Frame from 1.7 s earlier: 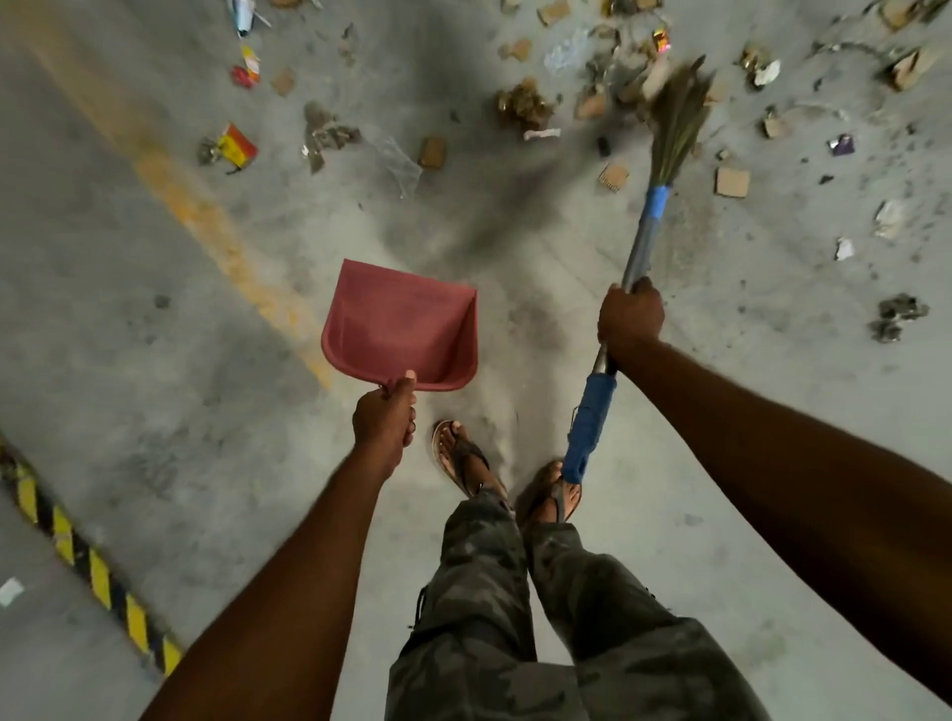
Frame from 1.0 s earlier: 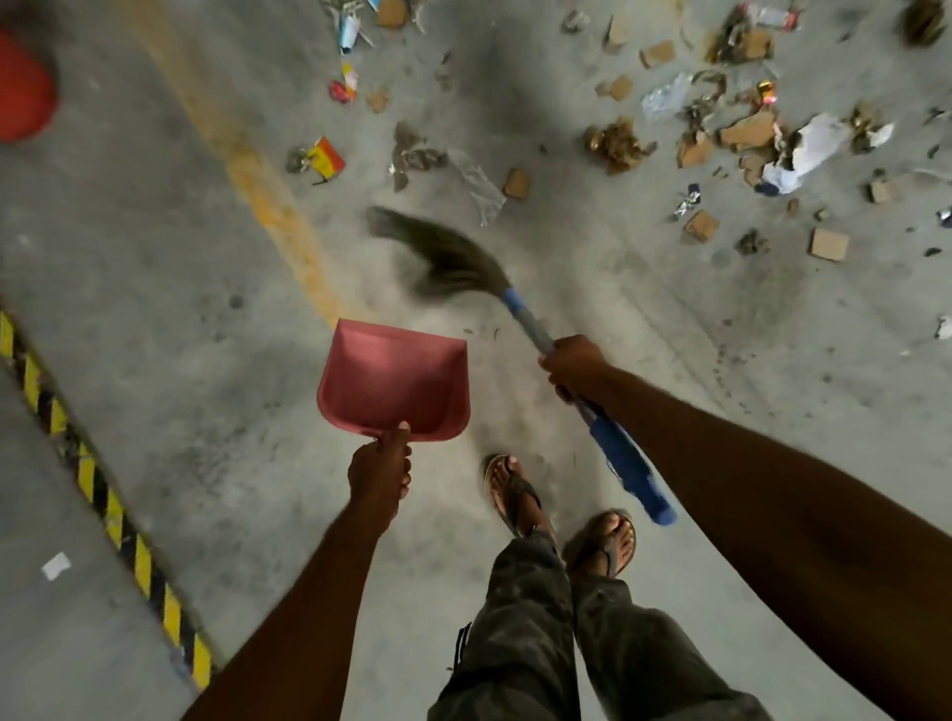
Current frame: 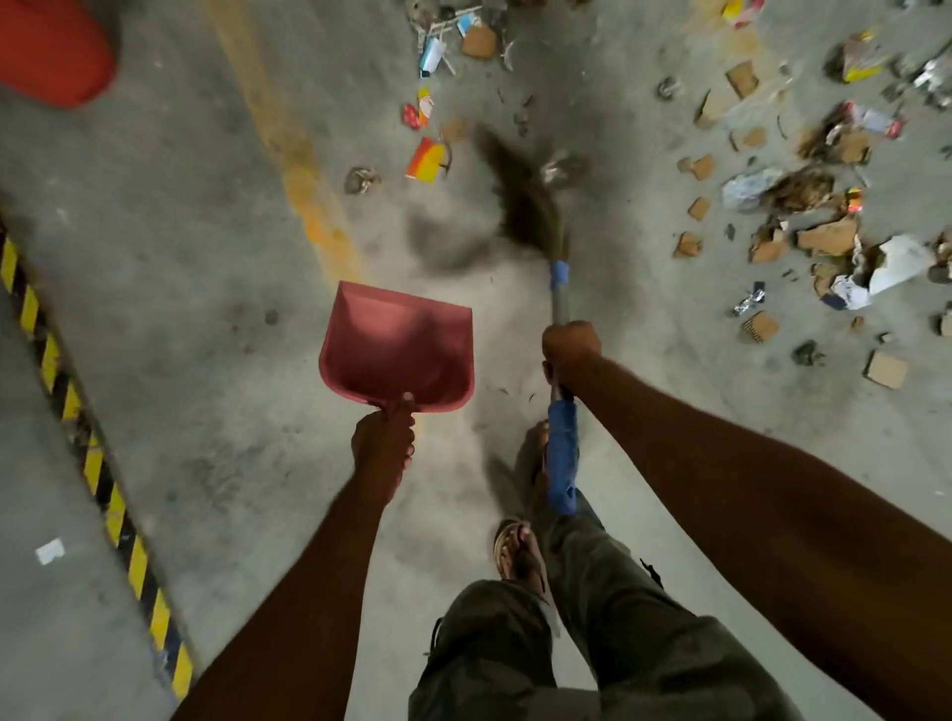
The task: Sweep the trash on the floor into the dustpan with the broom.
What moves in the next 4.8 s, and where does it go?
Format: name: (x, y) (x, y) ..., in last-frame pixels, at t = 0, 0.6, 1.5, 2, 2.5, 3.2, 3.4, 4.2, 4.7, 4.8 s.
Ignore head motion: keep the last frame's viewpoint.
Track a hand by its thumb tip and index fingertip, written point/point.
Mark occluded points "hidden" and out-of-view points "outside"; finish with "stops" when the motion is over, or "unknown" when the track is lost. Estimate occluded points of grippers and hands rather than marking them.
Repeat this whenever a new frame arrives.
red plastic dustpan: (399, 349) (300, 293) (263, 213) (168, 275) (106, 306) (159, 127) (177, 90) outside (130, 77) (122, 63)
grass broom with blue and silver handle: (561, 305) (399, 251) (389, 180) (315, 207) (129, 231) (270, 82) (318, 98) outside (216, 36) (239, 28)
red and yellow wrapper: (428, 161) (398, 113) hidden hidden hidden hidden hidden hidden hidden hidden
small blue and white packet: hidden hidden hidden hidden hidden hidden hidden outside (563, 13) (563, 13)
left hand: (410, 394)/(412, 423) (315, 334)/(321, 367) (266, 260)/(267, 291) (180, 314)/(183, 346) (129, 335)/(137, 363) (173, 167)/(180, 196) (186, 131)/(190, 163) (233, 30)/(233, 75) (131, 95)/(143, 156) (124, 84)/(134, 140)
right hand: (552, 339)/(553, 342) (417, 294)/(418, 276) (372, 233)/(389, 223) (311, 246)/(329, 245) (163, 255)/(168, 260) (273, 120)/(285, 121) (330, 123)/(334, 128) outside/(390, 3) (229, 58)/(236, 65) (240, 51)/(252, 65)

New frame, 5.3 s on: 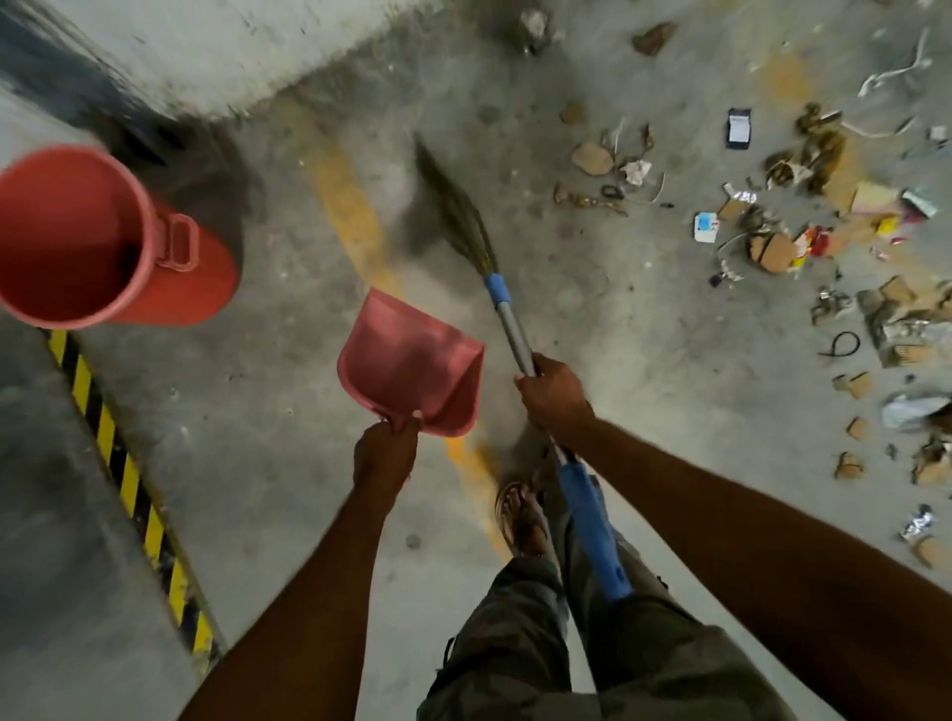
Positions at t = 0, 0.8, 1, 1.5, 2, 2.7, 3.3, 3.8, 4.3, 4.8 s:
red plastic dustpan: (411, 367) (547, 189) (476, 170) (438, 102) (369, 84) (356, 44) outside outside outside outside
grass broom with blue and silver handle: (516, 340) (705, 204) (577, 185) (608, 114) (489, 81) (489, 15) outside outside outside (634, 13)
small dark blue and white box: (738, 128) (836, 88) (827, 101) (827, 101) (827, 101) (827, 101) (827, 101) (827, 101) (827, 101) (859, 40)
left hand: (422, 402)/(416, 439) (539, 224)/(512, 269) (474, 202)/(454, 248) (425, 141)/(410, 177) (358, 125)/(349, 156) (349, 87)/(342, 112) (402, 4)/(396, 33) outside outside outside
right hand: (530, 375)/(528, 368) (667, 243)/(676, 239) (576, 222)/(578, 212) (572, 141)/(590, 152) (483, 102)/(484, 117) (473, 40)/(468, 53) outside outside outside (616, 45)/(615, 50)

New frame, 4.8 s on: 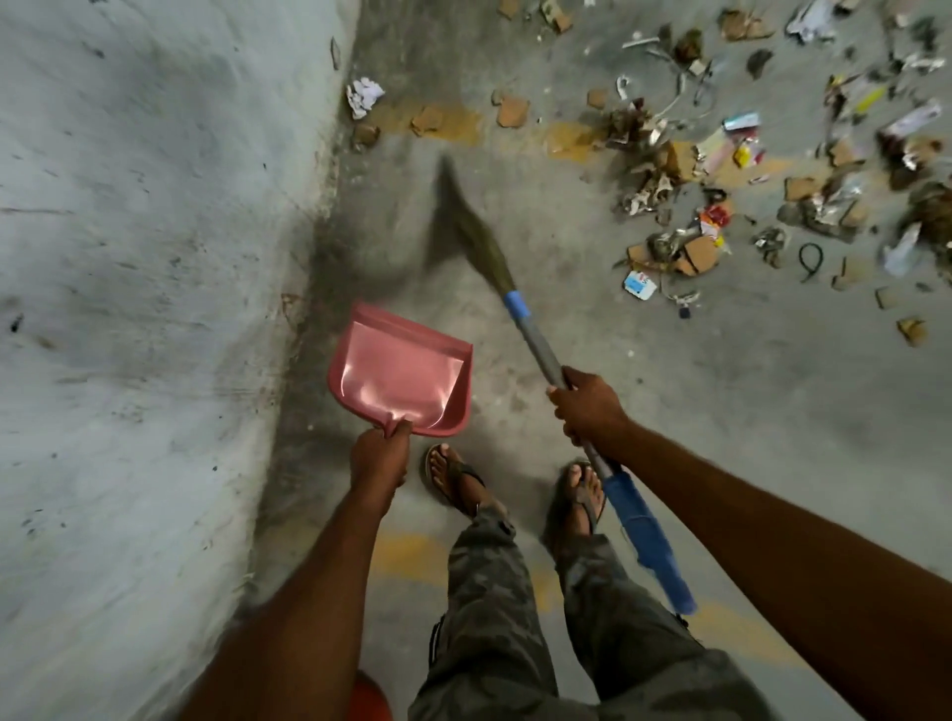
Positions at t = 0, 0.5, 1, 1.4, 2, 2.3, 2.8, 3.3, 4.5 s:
red plastic dustpan: (402, 372) (486, 351) (459, 316) (402, 270) (346, 235) (367, 200) (387, 132) (437, 128) (576, 246)
grass broom with blue and silver handle: (543, 355) (682, 332) (637, 296) (519, 228) (420, 170) (432, 103) (481, 42) (594, 71) (757, 242)
small dark blue and white box: (634, 132) (685, 134) (619, 127) (619, 127) (619, 127) (619, 127) (619, 127) (619, 127) (645, 118)
crumpled white paper: (364, 97) (364, 97) (364, 97) (364, 97) (364, 97) outside outside outside outside
left hand: (409, 419)/(408, 450) (489, 396)/(491, 428) (463, 359)/(465, 390) (409, 309)/(413, 338) (363, 273)/(369, 298) (381, 237)/(391, 265) (398, 175)/(405, 203) (443, 172)/(444, 204) (570, 290)/(564, 322)
right hand: (562, 395)/(558, 390) (679, 369)/(674, 365) (627, 329)/(631, 323) (532, 249)/(534, 256) (436, 186)/(436, 192) (439, 148)/(430, 136) (472, 78)/(477, 90) (587, 102)/(589, 113) (761, 273)/(759, 275)

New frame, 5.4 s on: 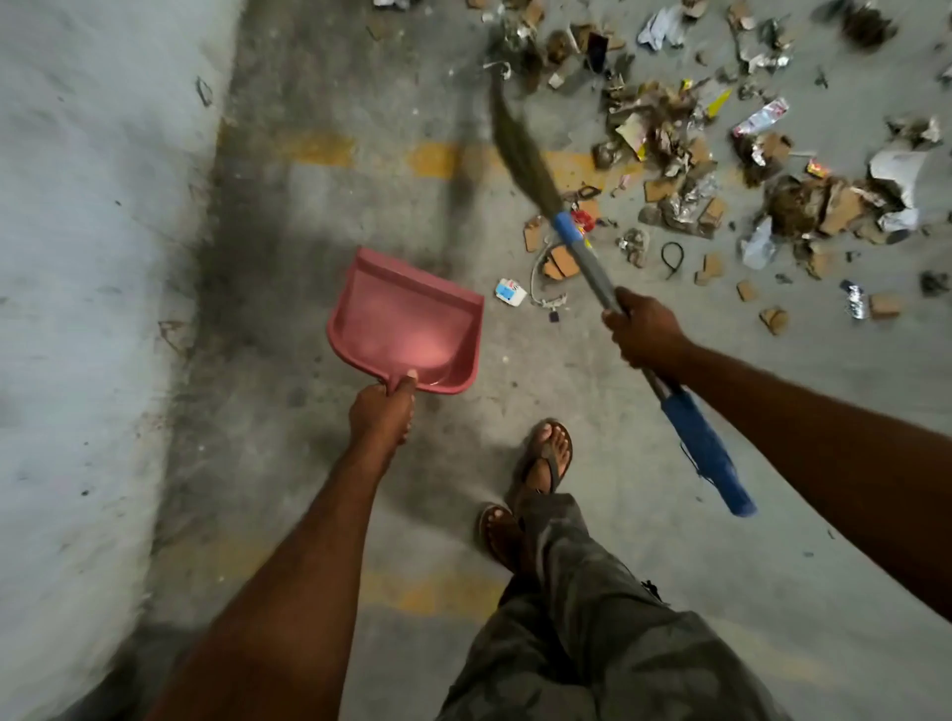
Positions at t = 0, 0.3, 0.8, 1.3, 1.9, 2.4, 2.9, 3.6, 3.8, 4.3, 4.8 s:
red plastic dustpan: (406, 323) (431, 383) (460, 317) (441, 286) (329, 173) (339, 82) outside (378, 59) (382, 82) outside (472, 28)
grass broom with blue and silver handle: (597, 278) (627, 426) (669, 258) (634, 295) (513, 248) (472, 150) (506, 11) (390, 238) (357, 271) (459, 47) (447, 189)
left hand: (413, 372)/(413, 407) (435, 427)/(435, 460) (460, 364)/(458, 393) (430, 328)/(423, 359) (319, 215)/(312, 242) (328, 116)/(318, 146) (338, 6)/(317, 44) (333, 75)/(308, 81) (340, 86)/(316, 95) (383, 7)/(357, 9) (429, 35)/(404, 39)
right hand: (607, 328)/(605, 319) (644, 452)/(642, 445) (666, 311)/(669, 295) (634, 324)/(642, 320) (517, 269)/(524, 269) (476, 172)/(488, 162) (484, 47)/(509, 45) (349, 240)/(368, 255) (326, 257)/(333, 267) (421, 59)/(450, 74) (412, 175)/(432, 194)

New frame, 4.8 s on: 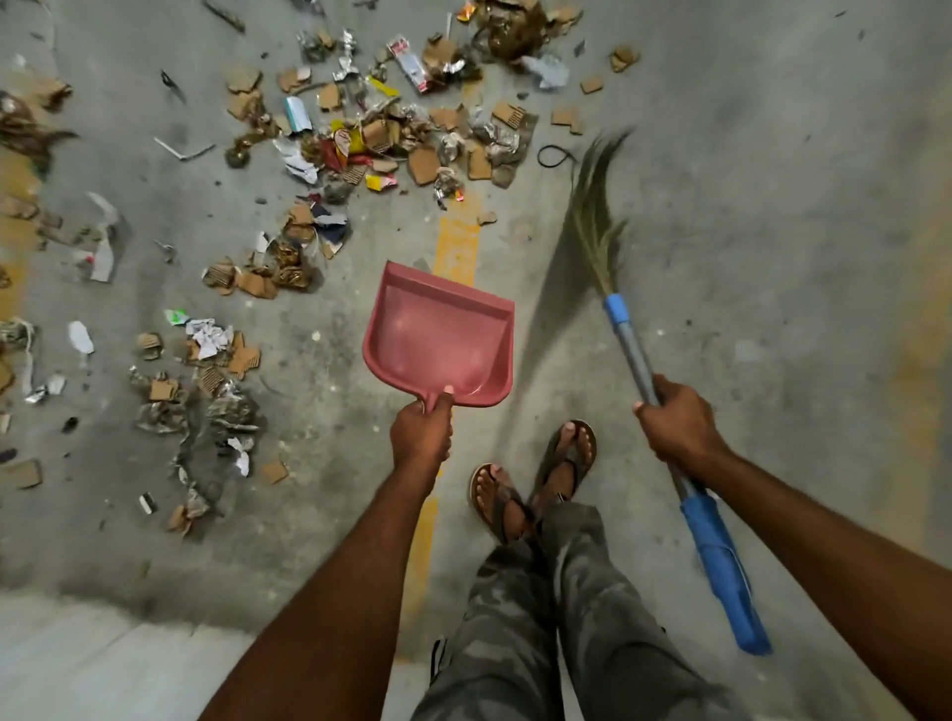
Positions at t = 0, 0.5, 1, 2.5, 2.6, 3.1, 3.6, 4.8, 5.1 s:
red plastic dustpan: (440, 336) (378, 334) (442, 211) (468, 97) (462, 95) (528, 80) (492, 139) outside outside
grass broom with blue and silver handle: (640, 367) (469, 258) (662, 230) (541, 44) (529, 24) (738, 148) (616, 122) outside outside
left hand: (446, 388)/(448, 417) (393, 381)/(401, 403) (447, 260)/(453, 285) (468, 144)/(473, 167) (468, 140)/(473, 162) (521, 135)/(518, 158) (480, 181)/(475, 207) (627, 3)/(618, 34) outside/(659, 2)
right hand: (631, 408)/(634, 387) (511, 310)/(497, 272) (652, 267)/(651, 265) (575, 80)/(559, 64) (573, 70)/(561, 40) (742, 202)/(764, 181) (639, 167)/(642, 141) (844, 22)/(861, 4) (883, 18)/(877, 31)

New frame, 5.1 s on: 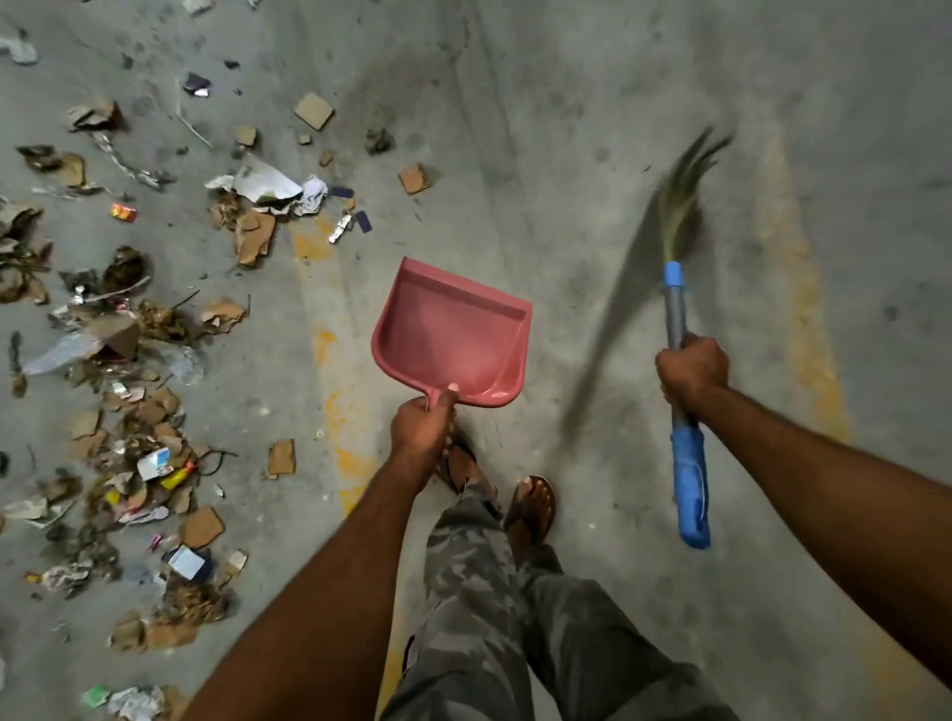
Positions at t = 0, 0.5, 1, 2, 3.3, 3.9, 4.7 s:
red plastic dustpan: (452, 334) (402, 324) (322, 326) (554, 349) (324, 171) (311, 141) (185, 87)
grass broom with blue and silver handle: (675, 320) (493, 266) (416, 276) (682, 444) (572, 127) (419, 59) outside
left hand: (452, 386)/(451, 420) (401, 369)/(398, 400) (329, 374)/(332, 400) (552, 397)/(533, 434) (349, 228)/(359, 252) (335, 184)/(349, 207) (216, 129)/(230, 154)
right hand: (668, 367)/(669, 360) (524, 314)/(525, 277) (452, 314)/(441, 282) (704, 506)/(695, 473) (577, 167)/(576, 161) (477, 90)/(461, 58) (303, 9)/outside

